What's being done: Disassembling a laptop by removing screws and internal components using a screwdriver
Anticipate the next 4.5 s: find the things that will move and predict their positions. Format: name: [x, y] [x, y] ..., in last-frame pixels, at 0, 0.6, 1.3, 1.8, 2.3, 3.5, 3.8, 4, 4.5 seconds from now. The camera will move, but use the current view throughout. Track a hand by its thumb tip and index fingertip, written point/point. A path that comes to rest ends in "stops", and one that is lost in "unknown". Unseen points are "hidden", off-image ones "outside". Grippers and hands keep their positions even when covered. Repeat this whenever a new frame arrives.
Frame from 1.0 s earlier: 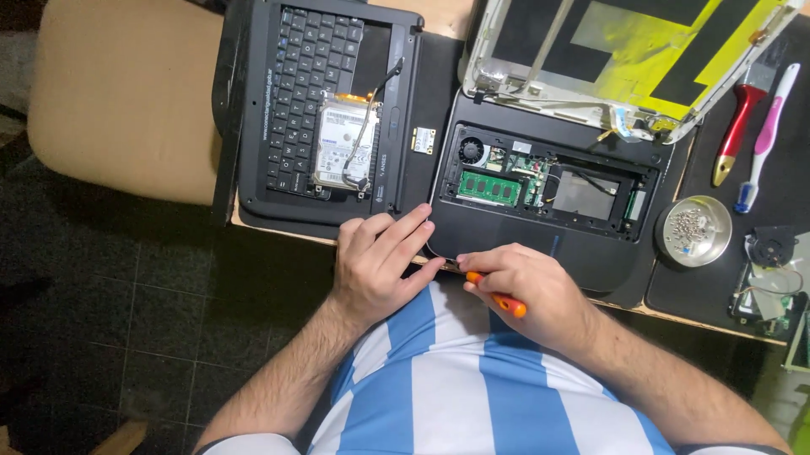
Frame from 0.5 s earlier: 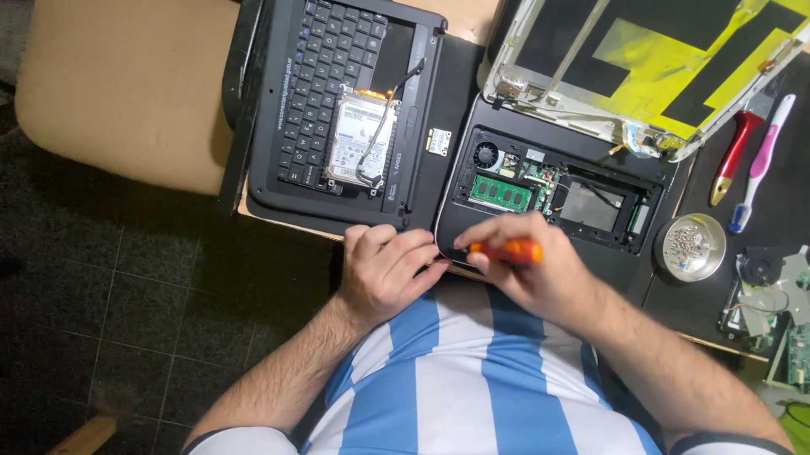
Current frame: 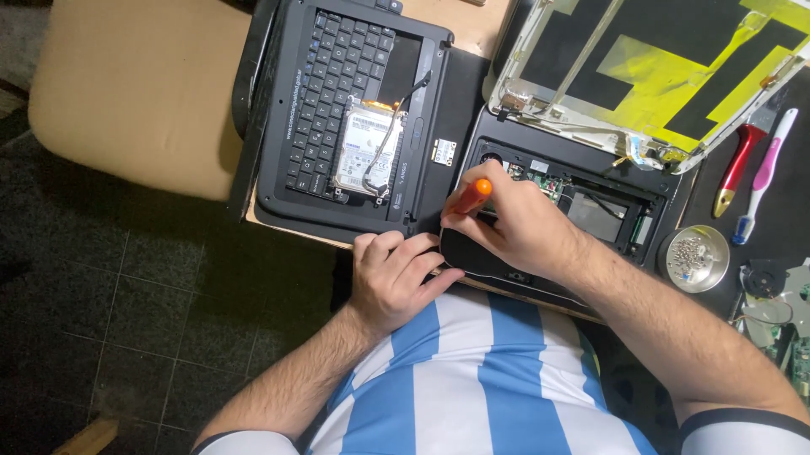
orange-handled screwdriver: [464, 205] [458, 205] [436, 181] [443, 185] [490, 146] [566, 119] outside [737, 269] [706, 293]
left hand: [460, 265]/[438, 260] [464, 266]/[438, 259] [464, 271]/[440, 255] [471, 274]/[442, 262] [468, 273]/[438, 263] [471, 275]/[445, 256] [534, 299]/[533, 253] [548, 305]/[588, 251] [550, 320]/[580, 252]
right hand: [452, 220]/[458, 191] [446, 219]/[453, 191] [425, 199]/[442, 180] [432, 210]/[446, 188] [468, 160]/[483, 132] [541, 135]/[565, 105] [783, 217]/outside [717, 268]/[750, 258] [682, 282]/[726, 287]

